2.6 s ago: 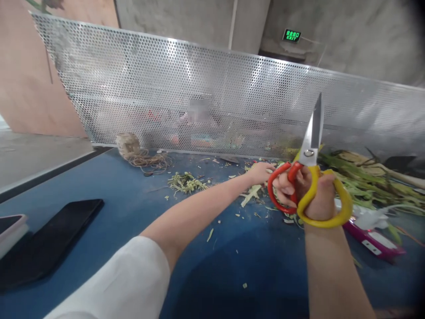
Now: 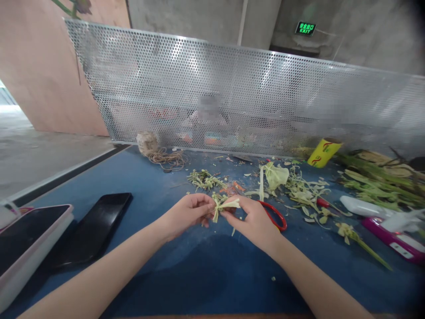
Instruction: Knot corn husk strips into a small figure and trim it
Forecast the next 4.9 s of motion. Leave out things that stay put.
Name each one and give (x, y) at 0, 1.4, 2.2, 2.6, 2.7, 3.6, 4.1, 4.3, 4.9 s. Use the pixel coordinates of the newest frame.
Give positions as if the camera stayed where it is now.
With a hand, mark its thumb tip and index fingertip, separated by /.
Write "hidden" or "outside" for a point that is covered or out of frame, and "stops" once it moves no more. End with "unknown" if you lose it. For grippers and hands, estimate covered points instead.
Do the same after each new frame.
knotted corn husk figure: (220, 206) (222, 219) (228, 227) (228, 222) (227, 222) (226, 222) (226, 220) (225, 220) (224, 227)
long flat corn husk strip: (262, 183) (262, 183) (262, 183) (260, 180) (255, 179) (270, 170) (269, 174) (269, 176) (303, 168)
thin curved corn husk strip: (252, 193) (252, 193) (252, 193) (252, 193) (252, 193) (252, 180) (254, 187) (256, 187) (258, 187)
left hand: (220, 206)/(215, 211) (223, 232)/(216, 218) (219, 230)/(215, 222) (215, 222)/(213, 221) (215, 222)/(212, 221) (214, 222)/(212, 222) (213, 219)/(210, 219) (212, 217)/(209, 218) (209, 200)/(206, 206)
right hand: (224, 213)/(221, 212) (222, 213)/(227, 220) (226, 212)/(227, 219) (262, 188)/(265, 188) (261, 188)/(263, 188) (264, 174)/(264, 182) (263, 179)/(261, 183) (263, 179)/(261, 182) (281, 177)/(280, 177)

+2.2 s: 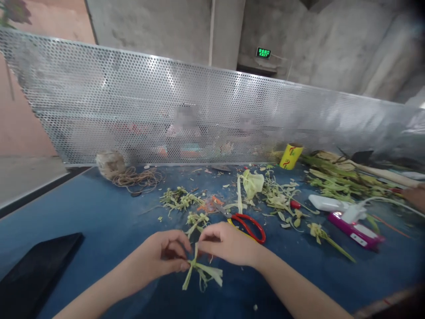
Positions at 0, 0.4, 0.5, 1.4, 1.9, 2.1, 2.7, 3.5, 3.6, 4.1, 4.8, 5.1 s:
knotted corn husk figure: (197, 268) (199, 257) (199, 257) (198, 257) (198, 254) (197, 254) (193, 271) stops
long flat corn husk strip: (239, 193) (238, 193) (233, 193) (246, 182) (245, 186) (246, 188) (275, 176) hidden hidden hidden hidden hidden
thin curved corn husk strip: (230, 206) (230, 206) (230, 206) (230, 195) (233, 202) (234, 202) (236, 202) (236, 202) (236, 202) (231, 188) (201, 218) (206, 215)
left hand: (192, 267)/(189, 255) (188, 257)/(187, 254) (189, 256)/(187, 253) (188, 256)/(187, 255) (187, 252)/(185, 251) (186, 249)/(184, 251) (182, 229)/(179, 237) (182, 229)/(179, 236) (182, 229)/(179, 237) (180, 238)/(186, 235) (195, 253)/(198, 251) (192, 251)/(197, 254)
right hand: (201, 240)/(202, 249) (241, 202)/(243, 202) (240, 201)/(242, 202) (241, 187)/(242, 195) (240, 192)/(239, 196) (240, 192)/(239, 195) (257, 187)/(257, 187) (245, 203)/(245, 203) (246, 200)/(246, 202) (227, 197)/(230, 201) (191, 234)/(200, 241) (193, 234)/(199, 242)

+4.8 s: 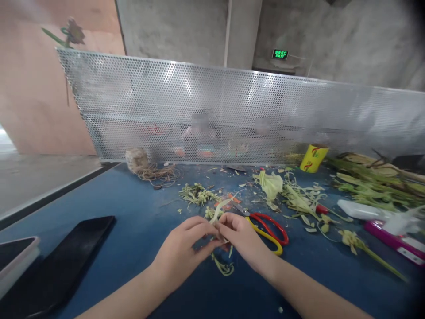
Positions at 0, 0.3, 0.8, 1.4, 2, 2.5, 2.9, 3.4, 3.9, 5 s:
thin curved corn husk strip: (221, 209) (226, 206) (219, 218) (216, 229) (217, 236) (219, 235) (216, 236) (216, 238) (220, 239) (221, 241)
left hand: (217, 240)/(219, 238) (214, 237)/(218, 241) (206, 218)/(205, 224) (215, 233)/(211, 226) (214, 239)/(216, 234) (214, 239)/(221, 237) (214, 239)/(217, 236) (213, 237)/(214, 232) (216, 245)/(223, 231) (212, 248)/(222, 243)
right hand: (212, 221)/(220, 230) (214, 221)/(219, 231) (236, 216)/(240, 210) (220, 231)/(218, 232) (216, 238)/(216, 240) (217, 234)/(218, 238) (216, 241)/(214, 238) (216, 240)/(219, 235) (219, 240)/(216, 212) (218, 243)/(213, 214)

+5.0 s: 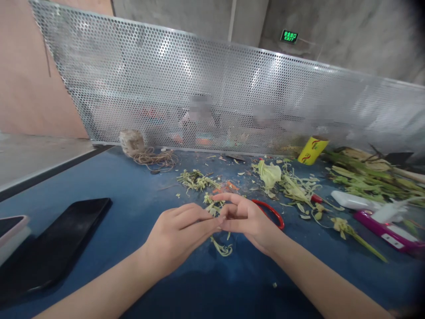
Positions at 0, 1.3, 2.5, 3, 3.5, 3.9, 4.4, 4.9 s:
left hand: (212, 231)/(222, 226) (212, 222)/(211, 224) (215, 232)/(222, 223) (216, 232)/(218, 226) (215, 226)/(215, 223) (211, 222)/(206, 225) (211, 222)/(205, 229) (212, 223)/(207, 229)
right hand: (218, 226)/(213, 199) (218, 225)/(221, 229) (223, 231)/(219, 245) (219, 227)/(217, 232) (219, 222)/(218, 228) (218, 225)/(217, 229) (222, 221)/(218, 225) (222, 222)/(217, 225)

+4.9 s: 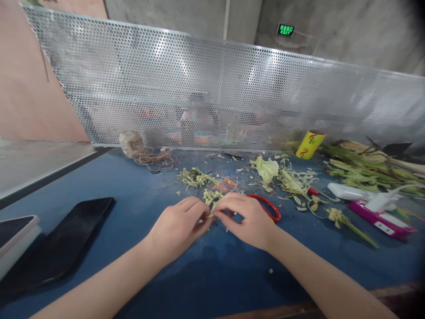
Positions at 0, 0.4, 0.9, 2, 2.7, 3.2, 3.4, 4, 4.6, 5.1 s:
right hand: (218, 214)/(214, 217) (220, 215)/(218, 218) (214, 219)/(215, 220) (210, 217)/(212, 213) (214, 212)/(212, 209) (215, 211)/(214, 212) (215, 211)/(213, 214) (215, 215)/(215, 215) (216, 211)/(211, 209) (215, 216)/(217, 217)

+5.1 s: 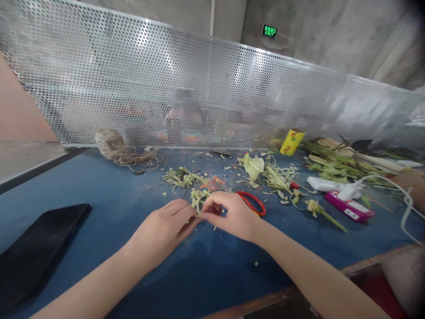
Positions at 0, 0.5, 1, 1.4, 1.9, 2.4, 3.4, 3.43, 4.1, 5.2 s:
left hand: (198, 219)/(195, 225) (199, 219)/(199, 220) (199, 218)/(197, 224) (198, 219)/(199, 222) (198, 218)/(198, 221) (197, 220)/(200, 224) (203, 217)/(202, 223) (202, 217)/(202, 224) (200, 219)/(200, 225) (196, 218)/(202, 212)
right hand: (201, 217)/(204, 218) (202, 215)/(206, 219) (204, 215)/(204, 219) (203, 217)/(202, 215) (204, 216)/(202, 220) (203, 221)/(204, 220) (206, 217)/(210, 225) (206, 216)/(210, 224) (206, 216)/(207, 222) (203, 218)/(205, 219)

